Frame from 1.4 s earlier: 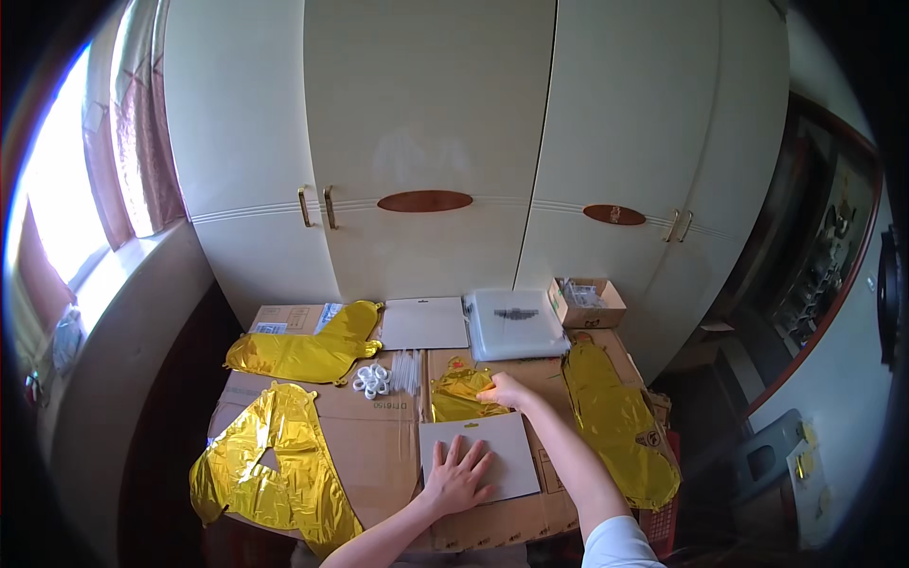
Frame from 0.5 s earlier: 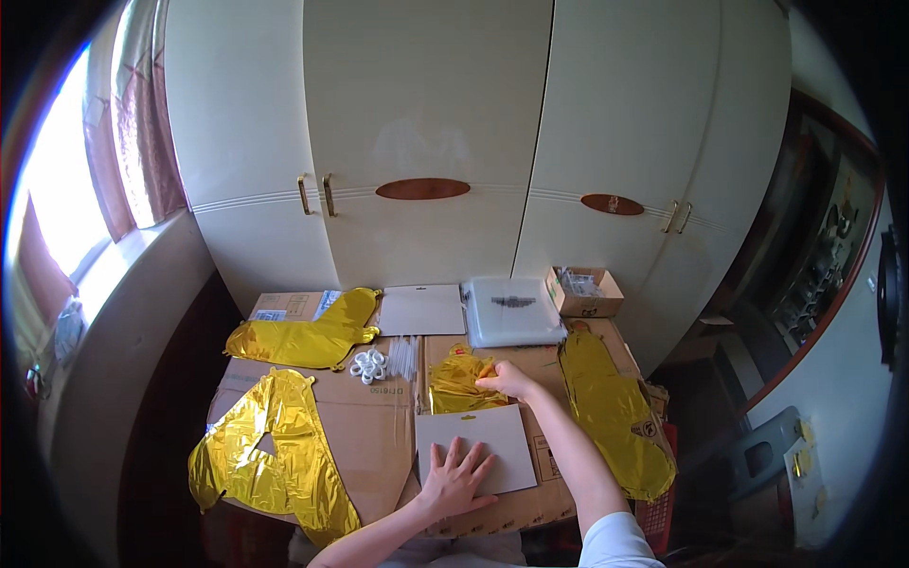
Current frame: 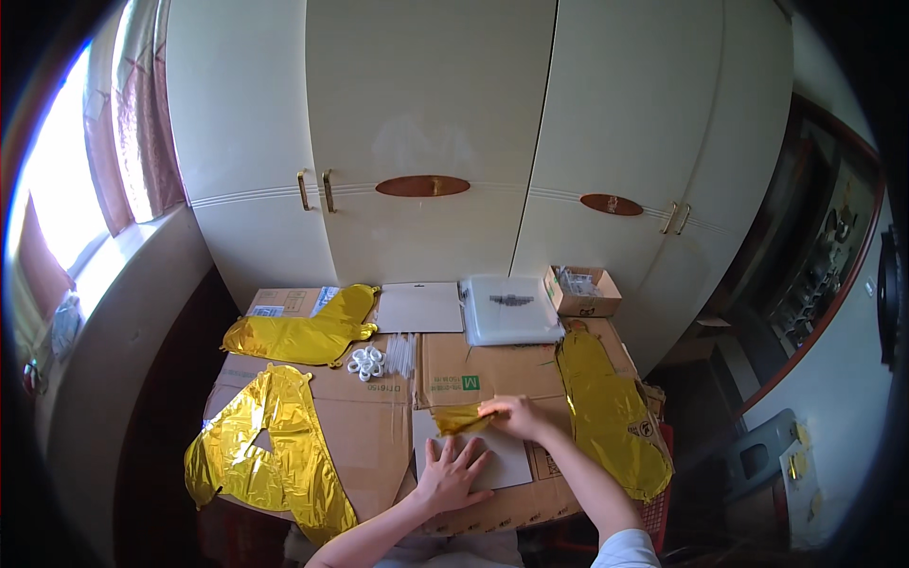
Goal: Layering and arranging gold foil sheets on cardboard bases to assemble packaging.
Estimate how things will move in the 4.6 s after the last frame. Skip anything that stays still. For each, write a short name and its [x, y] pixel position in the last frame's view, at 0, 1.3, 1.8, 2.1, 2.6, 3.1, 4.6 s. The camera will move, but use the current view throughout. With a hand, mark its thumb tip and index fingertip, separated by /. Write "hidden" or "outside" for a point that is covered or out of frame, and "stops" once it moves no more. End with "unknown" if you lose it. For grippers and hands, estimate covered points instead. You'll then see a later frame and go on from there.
folded gold foil balloon: [463, 419] [483, 427] [483, 433] [477, 433] [472, 430] [462, 433] [482, 468]
gray cardboard backing card: [473, 449] [473, 449] [473, 449] [473, 449] [473, 449] [472, 455] [480, 486]
left hand: [491, 491]/[485, 453] [476, 433]/[470, 406] [473, 440]/[472, 411] [473, 442]/[472, 412] [472, 442]/[453, 405] [448, 441]/[435, 409] [490, 485]/[472, 438]
right hand: [490, 418]/[480, 410] [490, 443]/[483, 439] [493, 429]/[491, 408] [480, 434]/[484, 403] [479, 433]/[484, 402] unknown

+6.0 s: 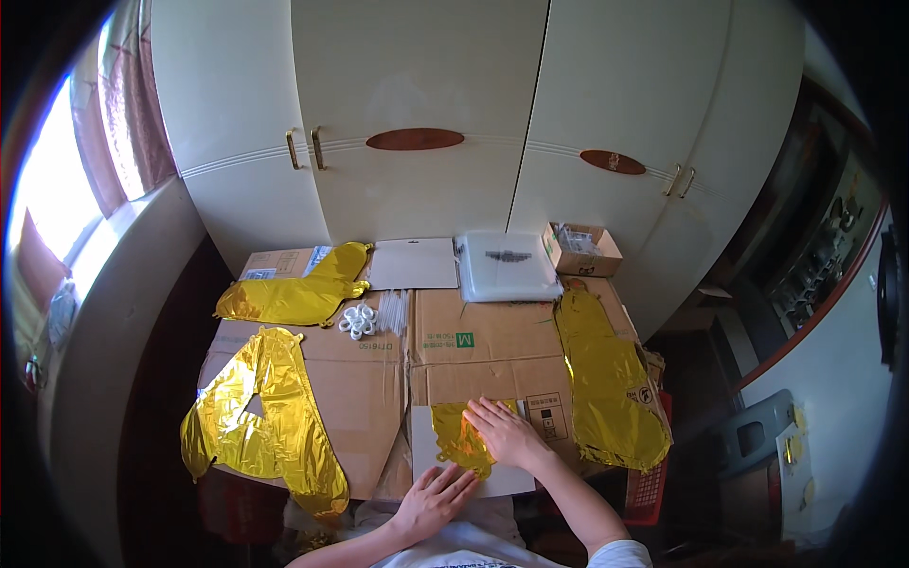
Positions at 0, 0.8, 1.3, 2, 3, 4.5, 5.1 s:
gray cardboard backing card: [472, 457] [361, 442] [326, 424] stops
left hand: [457, 502]/[475, 479] [327, 488]/[336, 482] [377, 468]/[371, 443] [463, 479]/[447, 431] [469, 479]/[470, 470] [462, 448]/[456, 449] [470, 457]/[465, 453]
right hand: [481, 434]/[469, 410] [471, 443]/[468, 412] [472, 443]/[468, 412] [471, 444]/[467, 413] [471, 454]/[469, 409] [490, 445]/[469, 413] [489, 443]/[471, 412]

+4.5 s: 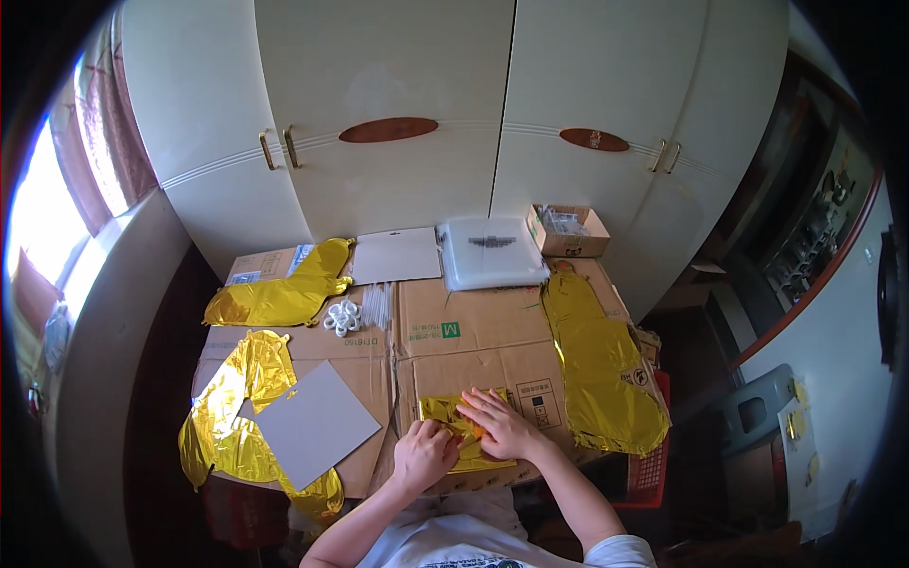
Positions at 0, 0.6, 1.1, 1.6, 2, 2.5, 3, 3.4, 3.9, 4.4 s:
left hand: [454, 441]/[447, 441] [462, 449]/[457, 445] [466, 451]/[463, 444] [456, 441]/[451, 442] [476, 464]/[470, 441] [484, 465]/[463, 446] [484, 471]/[462, 442] [479, 471]/[459, 431] [480, 483]/[453, 435] [478, 471]/[452, 426]

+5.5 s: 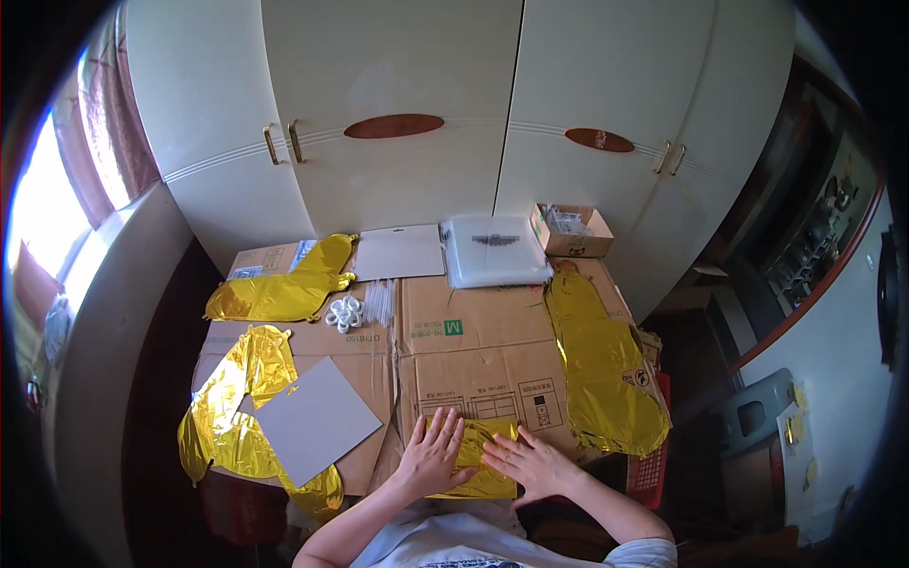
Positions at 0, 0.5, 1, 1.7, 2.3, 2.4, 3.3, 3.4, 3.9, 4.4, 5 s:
folded gold foil balloon: [473, 457] [474, 478] [459, 403] [492, 396] [507, 400] [504, 400] [456, 416] [448, 431] [469, 432] [465, 444] [456, 450]
gray cardboard backing card: [399, 251] [399, 251] [399, 251] [399, 251] [401, 244] [396, 242] [442, 437] [453, 443] stops
left hand: [475, 470]/[458, 420] [424, 529]/[448, 461] [427, 414]/[433, 406] [405, 296]/[401, 286] [418, 266]/[416, 269] [407, 264]/[407, 264] [389, 477]/[399, 465] [390, 484]/[392, 476] [455, 501]/[466, 499] [460, 503]/[473, 505] [455, 489]/[471, 494]
right hand: [510, 500]/[487, 456] [503, 471]/[493, 459] [491, 398]/[479, 401] [520, 397]/[520, 404] [535, 402]/[532, 406] [533, 403]/[530, 406] [479, 397]/[479, 405] [465, 412]/[460, 417] [456, 411]/[457, 410] [447, 419]/[441, 412] [435, 421]/[424, 409]

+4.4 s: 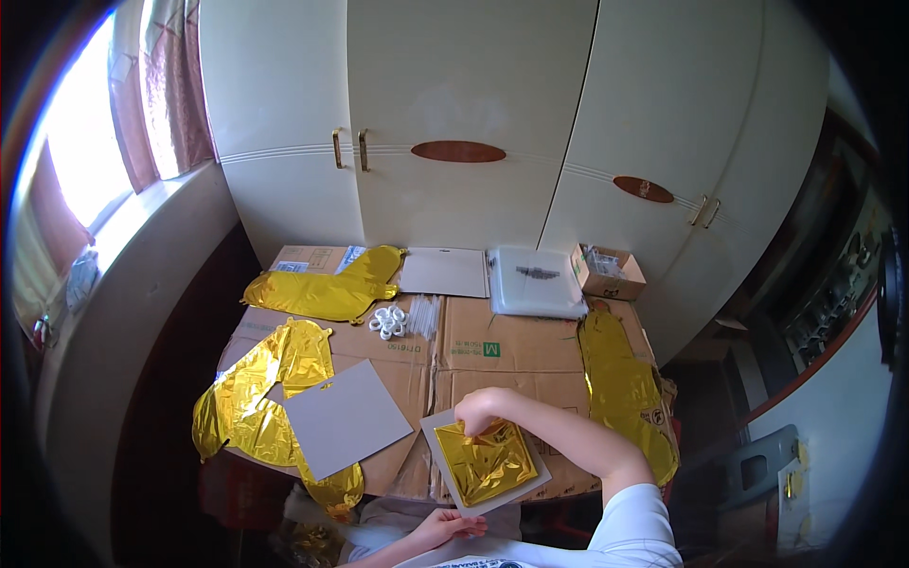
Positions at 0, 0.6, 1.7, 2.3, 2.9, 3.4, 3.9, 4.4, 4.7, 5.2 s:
folded gold foil balloon: [486, 460] [477, 464] [479, 462] [474, 476] [473, 478] [475, 480] [473, 481] [473, 482] [474, 483] [464, 491]
gray cardboard backing card: [486, 456] [483, 454] [483, 452] [480, 469] [480, 472] [480, 473] [480, 472] [479, 474] [481, 473] [474, 485]
left hand: [472, 516]/[483, 521] [469, 503]/[483, 509] [468, 502]/[484, 509] [462, 505]/[473, 505] [462, 504]/[470, 513] [460, 502]/[467, 514] [457, 502]/[470, 505] [455, 502]/[469, 503] [455, 500]/[468, 499] [446, 513]/[454, 509]
right hand: [473, 435]/[466, 428] [461, 435]/[451, 422] [479, 459]/[476, 422] [489, 450]/[489, 419] [486, 429]/[480, 416] [485, 428]/[484, 423] [485, 429]/[486, 426] [483, 429]/[487, 426] [483, 431]/[486, 428] [508, 398]/[506, 390]

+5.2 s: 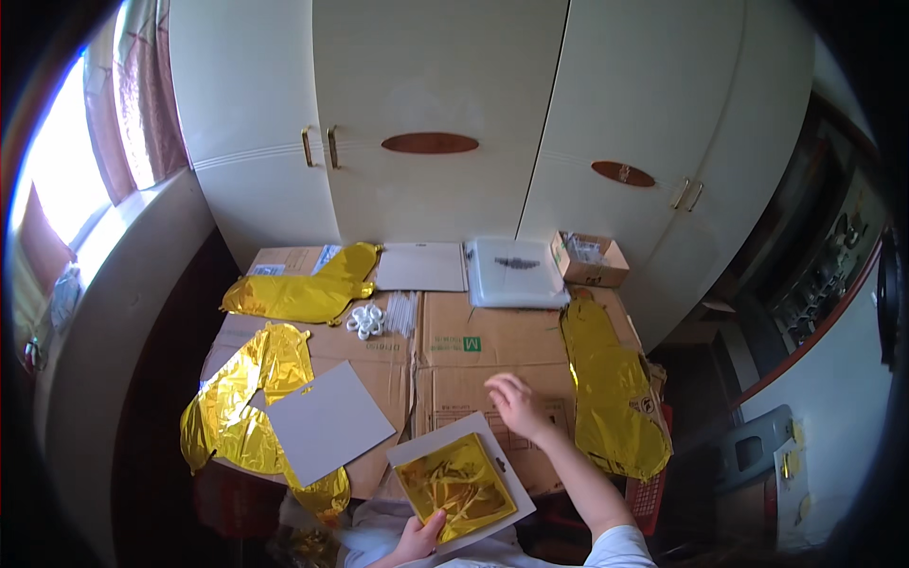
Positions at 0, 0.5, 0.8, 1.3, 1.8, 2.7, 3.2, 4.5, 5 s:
folded gold foil balloon: [454, 488] [417, 455] [417, 451] [407, 454] [435, 479] [429, 469] [423, 468] [417, 471] [415, 471]
gray cardboard backing card: [460, 484] [423, 448] [424, 446] [417, 448] [443, 476] [435, 467] [427, 466] [424, 468] [419, 466]
clear plastic bag with black print: [516, 273] [516, 273] [516, 270] [514, 278] [501, 360] [505, 392] [491, 387] [471, 414] [472, 414]
left hand: [437, 512]/[445, 507] [413, 497]/[408, 476] [402, 480]/[406, 469] [391, 480]/[400, 474] [414, 500]/[423, 498] [420, 494]/[429, 486] [418, 492]/[426, 491] [427, 500]/[438, 504] [423, 501]/[434, 496]
right hand: [492, 393]/[490, 385] [532, 311]/[525, 298] [530, 300]/[535, 299] [505, 341]/[513, 338] [487, 413]/[488, 405] [474, 441]/[470, 433] [483, 444]/[475, 434] [439, 466]/[443, 460] [439, 468]/[444, 459]

